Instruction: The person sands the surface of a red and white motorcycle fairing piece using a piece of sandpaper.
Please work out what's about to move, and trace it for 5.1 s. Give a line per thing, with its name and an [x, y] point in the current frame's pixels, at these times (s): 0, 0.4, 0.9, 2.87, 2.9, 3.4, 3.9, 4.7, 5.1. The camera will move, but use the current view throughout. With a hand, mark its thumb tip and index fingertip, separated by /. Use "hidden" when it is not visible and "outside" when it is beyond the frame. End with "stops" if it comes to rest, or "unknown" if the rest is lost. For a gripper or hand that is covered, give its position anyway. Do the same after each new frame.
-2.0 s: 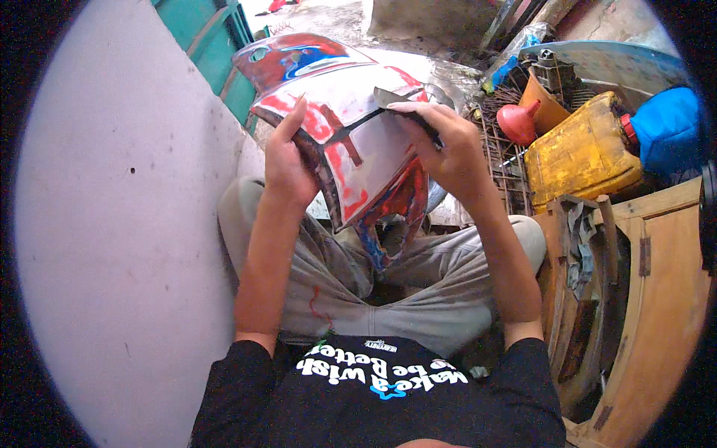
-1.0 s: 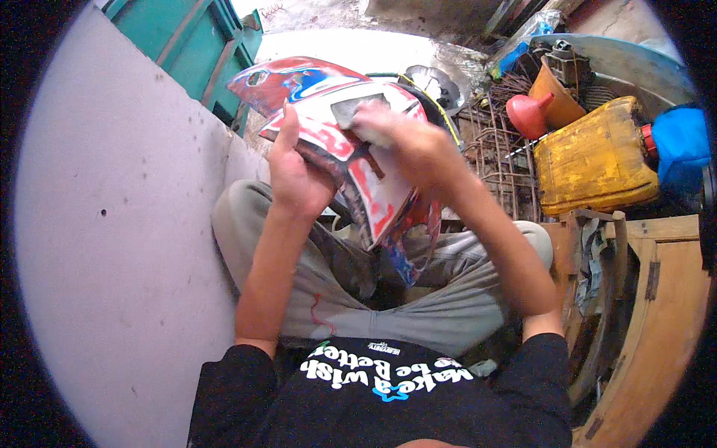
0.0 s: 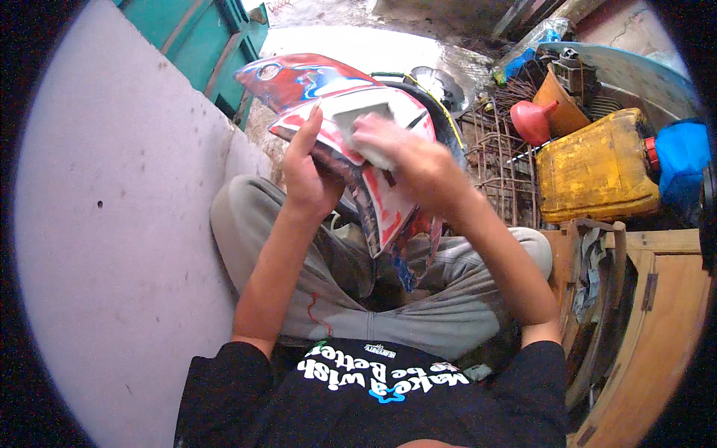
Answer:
gray piece of sandpaper: [364, 127] [387, 89] [360, 139] [385, 93] [397, 73] [372, 115] [404, 80] [400, 72] [369, 116]
left hand: [310, 106]/[336, 96] [303, 110]/[338, 96] [278, 99]/[319, 79] [262, 106]/[307, 81] [262, 105]/[307, 81] [266, 107]/[312, 83] [269, 110]/[322, 91] [270, 110]/[317, 85] [260, 108]/[308, 84]
right hand: [396, 147]/[365, 124] [399, 126]/[380, 97] [378, 170]/[352, 144] [399, 128]/[376, 100] [398, 125]/[376, 95] [370, 171]/[342, 144] [409, 117]/[391, 83] [409, 117]/[389, 83] [396, 137]/[373, 104]

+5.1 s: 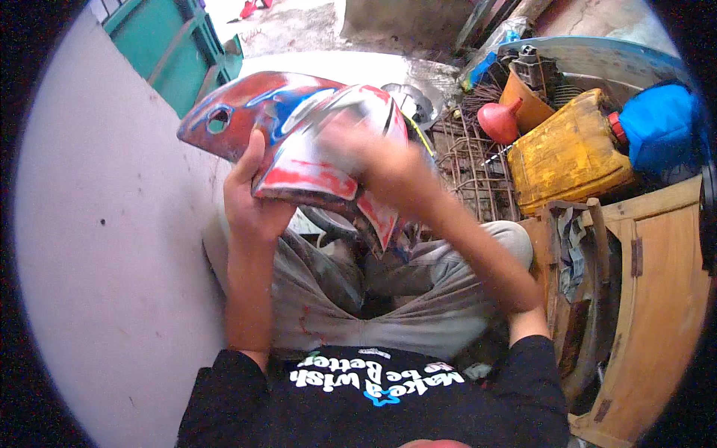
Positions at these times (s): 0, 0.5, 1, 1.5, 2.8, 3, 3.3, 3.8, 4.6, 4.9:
gray piece of sandpaper: [342, 134] [351, 131] [350, 110] [345, 130] [357, 123] [377, 112] [349, 146] [381, 88] [326, 156] [368, 107]
left hand: [243, 133]/[285, 109] [241, 133]/[283, 110] [255, 140]/[298, 114] [253, 141]/[296, 115] [233, 141]/[279, 113] [234, 137]/[281, 110] [243, 136]/[293, 110] [248, 136]/[296, 110] [246, 144]/[297, 114] [246, 138]/[287, 109]
right hand: [368, 152]/[345, 123] [367, 162]/[345, 137] [363, 145]/[344, 113] [365, 158]/[342, 126] [370, 162]/[356, 126] [380, 153]/[361, 121] [368, 175]/[342, 150] [388, 132]/[370, 102] [350, 173]/[326, 142] [384, 139]/[363, 110]

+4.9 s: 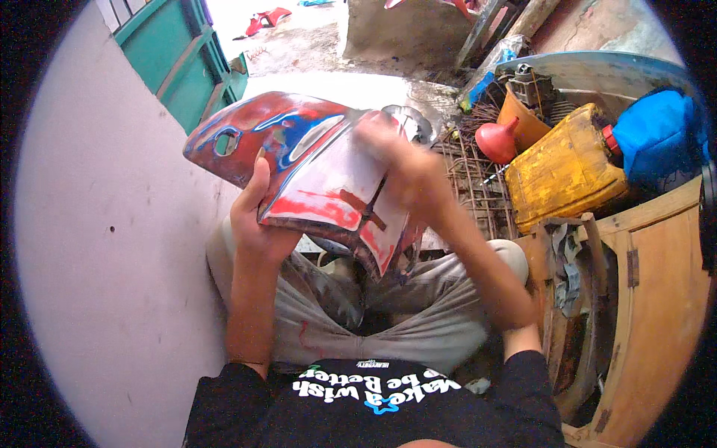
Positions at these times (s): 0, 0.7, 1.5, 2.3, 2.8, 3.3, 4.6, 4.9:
gray piece of sandpaper: [370, 130] [386, 116] [409, 147] [419, 134] [339, 182] [340, 175] [374, 140] [366, 165]
left hand: [255, 155]/[294, 130] [246, 153]/[285, 128] [274, 168]/[316, 152] [285, 162]/[315, 149] [297, 164]/[331, 155] [290, 170]/[327, 156] [277, 167]/[317, 148] [276, 162]/[316, 143]
right hand: [385, 161]/[364, 132] [391, 166]/[375, 136] [401, 140]/[385, 144] [410, 140]/[399, 128] [372, 201]/[338, 175] [354, 212]/[328, 190] [381, 179]/[359, 152] [374, 192]/[352, 166]

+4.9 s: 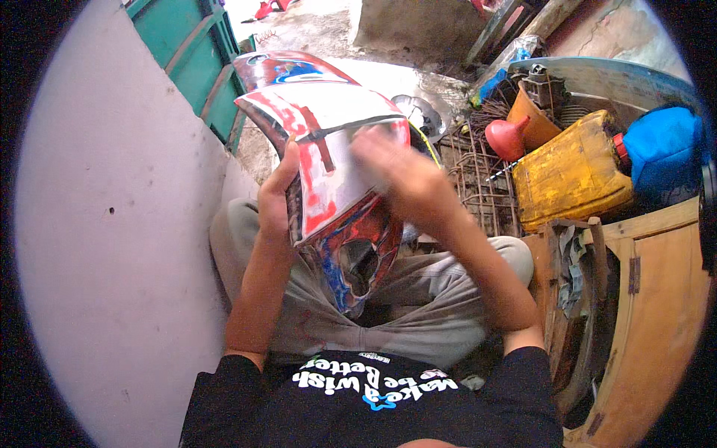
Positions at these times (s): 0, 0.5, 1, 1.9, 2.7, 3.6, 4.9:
red, white and blue motorcycle fairing: [339, 159] [333, 163] [337, 159] [344, 164] [347, 176] [356, 150] [382, 181]
gray piece of sandpaper: [372, 151] [364, 164] [369, 149] [344, 177] [372, 147] [368, 130] [391, 113]
left hand: [280, 144]/[322, 126] [268, 144]/[309, 125] [274, 144]/[315, 127] [289, 156]/[324, 134] [293, 160]/[325, 138] [306, 129]/[341, 121] [340, 221]/[364, 180]
right hand: [379, 179]/[358, 151] [382, 182]/[358, 159] [380, 173]/[358, 150] [378, 181]/[348, 157] [389, 170]/[363, 137] [392, 152]/[368, 118] [397, 141]/[375, 104]

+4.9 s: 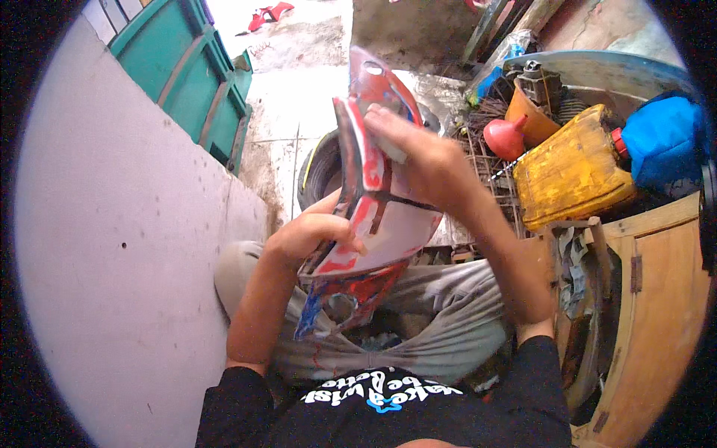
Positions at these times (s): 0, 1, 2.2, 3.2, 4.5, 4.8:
red, white and blue motorcycle fairing: [381, 199] [339, 160] [340, 166] [340, 164] [343, 168] [330, 167]
gray piece of sandpaper: [384, 134] [348, 176] [345, 187] [345, 193] [389, 122] [344, 180]
left hand: [342, 243]/[363, 199] [289, 162]/[333, 142] [280, 155]/[323, 134] [269, 143]/[308, 125] [270, 145]/[306, 128] [262, 140]/[299, 122]
right hand: [392, 161]/[368, 128] [377, 194]/[347, 166] [375, 191]/[345, 170] [372, 206]/[342, 189] [404, 158]/[382, 131] [375, 194]/[340, 180]

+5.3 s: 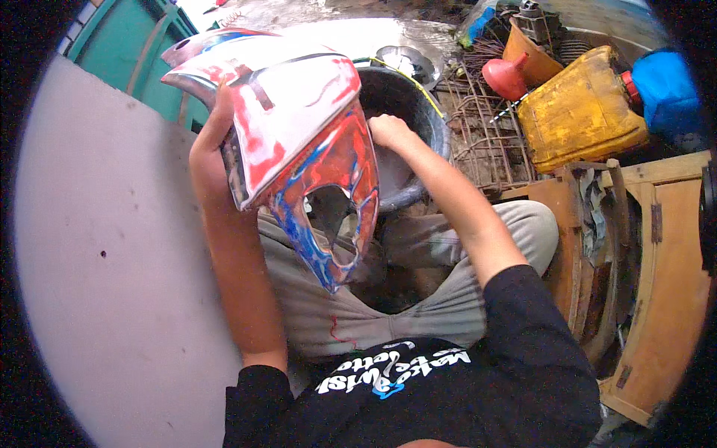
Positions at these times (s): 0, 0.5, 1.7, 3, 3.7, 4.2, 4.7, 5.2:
red, white and blue motorcycle fairing: [297, 121] [276, 133] [338, 103] [361, 117] [340, 113] [340, 104] [335, 103] [345, 109]
gray piece of sandpaper: hidden hidden [374, 67] [386, 67] [364, 92] [393, 59] [400, 58] [446, 59]
left hand: [220, 94]/[253, 73] [199, 116]/[236, 84] [260, 71]/[288, 55] [302, 84]/[335, 74] [257, 85]/[305, 60] [263, 81]/[295, 61] [246, 83]/[295, 56] [256, 84]/[294, 60]
right hand: [372, 134]/[374, 131] [352, 157]/[357, 146] [400, 94]/[361, 68] [404, 95]/[385, 65] [391, 116]/[357, 90] [419, 89]/[394, 59] [418, 75]/[407, 57] [437, 48]/[446, 45]

